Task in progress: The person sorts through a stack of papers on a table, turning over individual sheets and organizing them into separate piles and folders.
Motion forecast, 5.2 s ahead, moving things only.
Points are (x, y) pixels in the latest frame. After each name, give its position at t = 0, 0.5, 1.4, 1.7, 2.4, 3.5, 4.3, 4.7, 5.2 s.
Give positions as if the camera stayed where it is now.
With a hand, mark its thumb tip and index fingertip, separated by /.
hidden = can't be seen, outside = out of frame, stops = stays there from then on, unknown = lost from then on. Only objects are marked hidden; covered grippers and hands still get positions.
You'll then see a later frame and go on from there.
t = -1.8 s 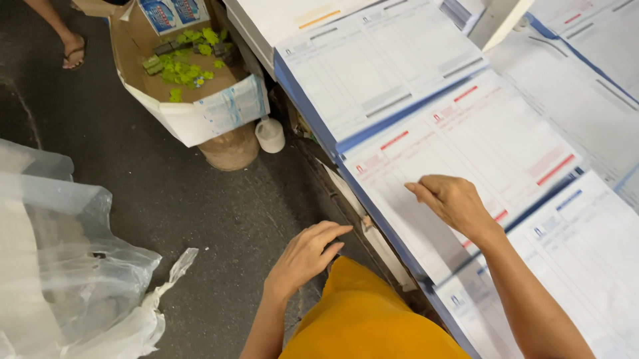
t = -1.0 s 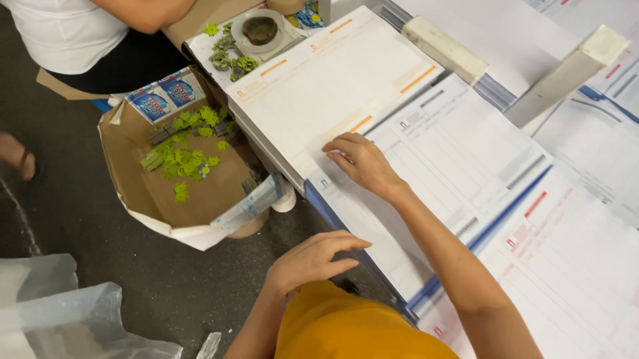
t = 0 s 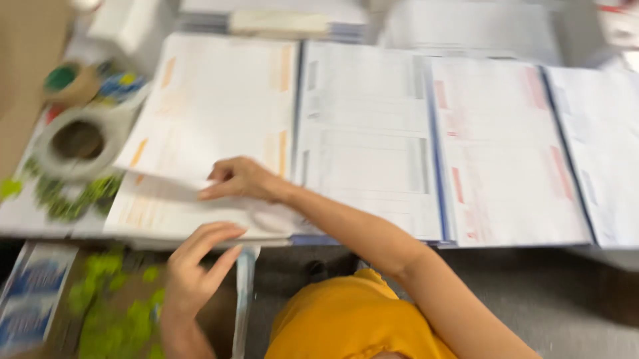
orange-printed form sheet with collated copies: (220, 110) (302, 58) (391, 142) (386, 130) (502, 123) (523, 157) (525, 147) (569, 121) (521, 151)
orange-printed form sheet with collated copies: (170, 207) (170, 207) (204, 140) (198, 143) (233, 143) (239, 149) (365, 134) (425, 149) (467, 117)
left hand: (239, 251)/(238, 230) (216, 230)/(221, 211) (135, 192)/(109, 167) (161, 206)/(150, 184) (231, 239)/(238, 222) (250, 225)/(269, 207) (348, 213)/(337, 209) (463, 202)/(485, 196) (440, 163)/(456, 141)
right hand: (205, 197)/(220, 193) (339, 140)/(312, 121) (388, 231)/(390, 228) (393, 211)/(399, 213) (531, 229)/(497, 213) (510, 236)/(497, 216) (530, 233)/(526, 227) outside (513, 236)/(530, 232)

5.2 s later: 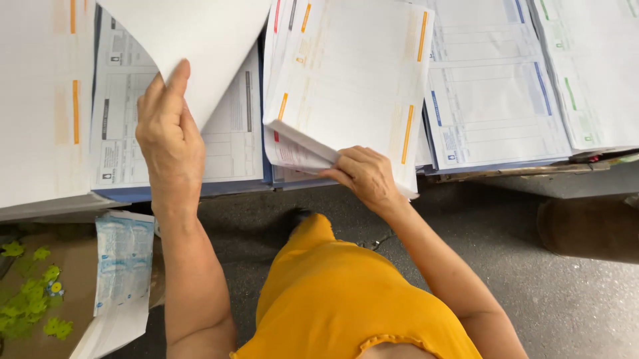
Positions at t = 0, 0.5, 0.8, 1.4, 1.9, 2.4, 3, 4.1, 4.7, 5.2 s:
orange-printed form sheet with collated copies: (349, 85) (426, 47) (475, 54) (490, 60) (493, 60) outside (633, 41) outside (630, 27) outside
orange-printed form sheet with collated copies: (190, 40) (284, 105) (300, 89) (311, 82) (323, 93) (431, 68) (492, 58) (561, 45) (529, 101) outside
left hand: (186, 99)/(191, 72) (324, 184)/(338, 169) (336, 191)/(341, 174) (350, 190)/(355, 162) (316, 168)/(308, 171) (474, 144)/(488, 134) (497, 144)/(489, 146) (608, 122)/(609, 116) (602, 130)/(594, 130) outside
right hand: (325, 176)/(341, 170) (507, 46)/(537, 5) (476, 149)/(481, 151) (501, 153)/(501, 148) (507, 143)/(511, 139) outside (607, 151)/(616, 128) outside outside/(628, 79) outside

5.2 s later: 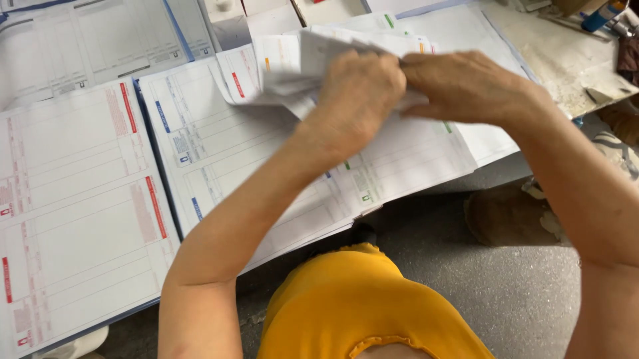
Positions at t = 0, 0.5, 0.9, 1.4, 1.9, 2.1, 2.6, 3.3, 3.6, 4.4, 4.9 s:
orange-printed form sheet with collated copies: (349, 65) outside outside (417, 5) (489, 102) (490, 81) (494, 91) hidden hidden hidden hidden
left hand: (379, 92)/(379, 92) (276, 9)/outside (330, 3)/outside outside (351, 168)/(314, 147) (345, 160)/(309, 137) (328, 171)/(303, 148) outside outside outside outside
right hand: (400, 114)/(398, 87) outside outside outside (551, 134)/(556, 122) (545, 126)/(552, 118) (482, 100)/(487, 78) (179, 291)/(149, 293) outside outside outside

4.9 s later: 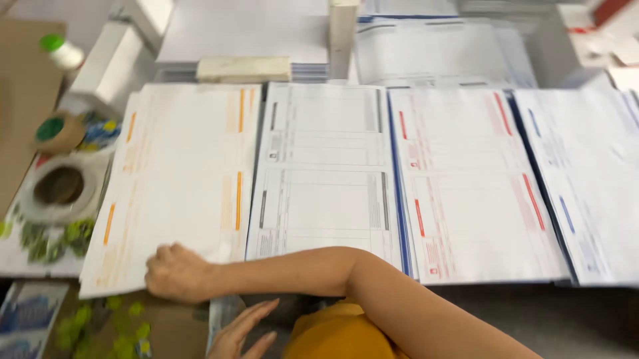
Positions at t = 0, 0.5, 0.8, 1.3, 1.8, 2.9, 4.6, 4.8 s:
orange-printed form sheet with collated copies: (175, 184) (174, 177) (171, 123) (348, 186) (356, 167) (460, 197) hidden outside
orange-printed form sheet with collated copies: hidden (240, 124) (240, 124) (207, 176) (209, 140) (299, 186) (445, 202) (464, 197)
left hand: (271, 335)/(273, 302) (198, 294)/(199, 273) (187, 276)/(198, 245) (164, 240)/(161, 231) (198, 216)/(196, 190) (318, 274)/(324, 268) (508, 307)/(510, 300) (511, 298)/(513, 292)
right hand: (164, 283)/(169, 273) (161, 244)/(182, 239) (223, 145)/(201, 113) (341, 289)/(342, 267) (359, 271)/(353, 263) (481, 290)/(464, 282) unknown

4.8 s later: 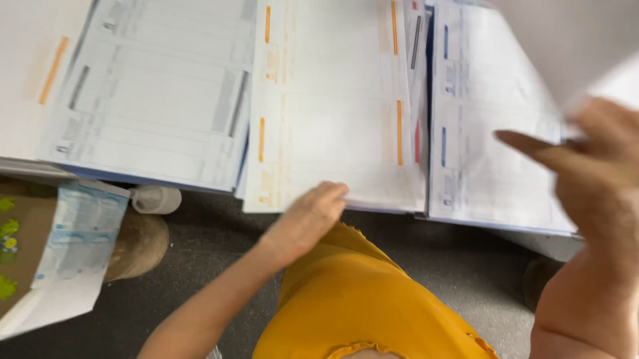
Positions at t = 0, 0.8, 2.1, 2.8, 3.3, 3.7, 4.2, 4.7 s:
orange-printed form sheet with collated copies: (569, 45) (507, 122) (615, 131) (613, 127) outside (598, 114) (625, 103) outside
orange-printed form sheet with collated copies: (329, 100) (348, 88) (499, 123) (563, 117) (580, 148) (552, 156) (586, 102) hidden
left hand: (333, 202)/(337, 197) (311, 128)/(307, 122) (512, 201)/(503, 199) (559, 181)/(566, 170) (631, 248)/(631, 240) outside outside outside
right hand: (549, 130)/(551, 132) (520, 216)/(520, 210) outside outside outside outside outside unknown

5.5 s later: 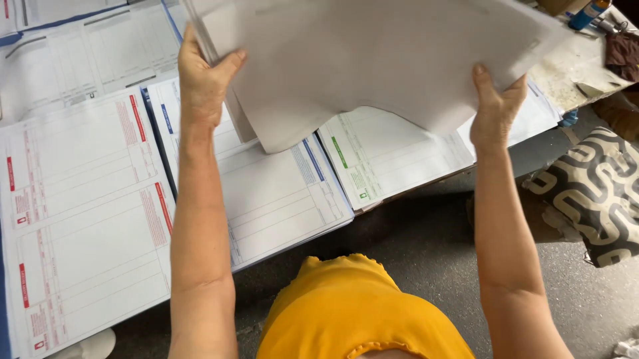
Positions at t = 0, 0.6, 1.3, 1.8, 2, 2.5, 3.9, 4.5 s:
orange-printed form sheet with collated copies: (364, 65) (320, 60) (491, 92) (466, 91) stops
left hand: (243, 51)/(214, 12) (257, 57)/(223, 21) (395, 146)/(374, 128) (402, 160)/(389, 134) (359, 186)/(362, 173) (157, 292)/(139, 279) (128, 261)/(103, 250) (181, 267)/(175, 250)
right hand: (474, 68)/(499, 51) (472, 67)/(480, 46) (533, 161)/(542, 155) (514, 93)/(520, 75) (428, 122)/(421, 105) (274, 164)/(258, 155) (240, 113)/(230, 100) (209, 53)/(212, 51)

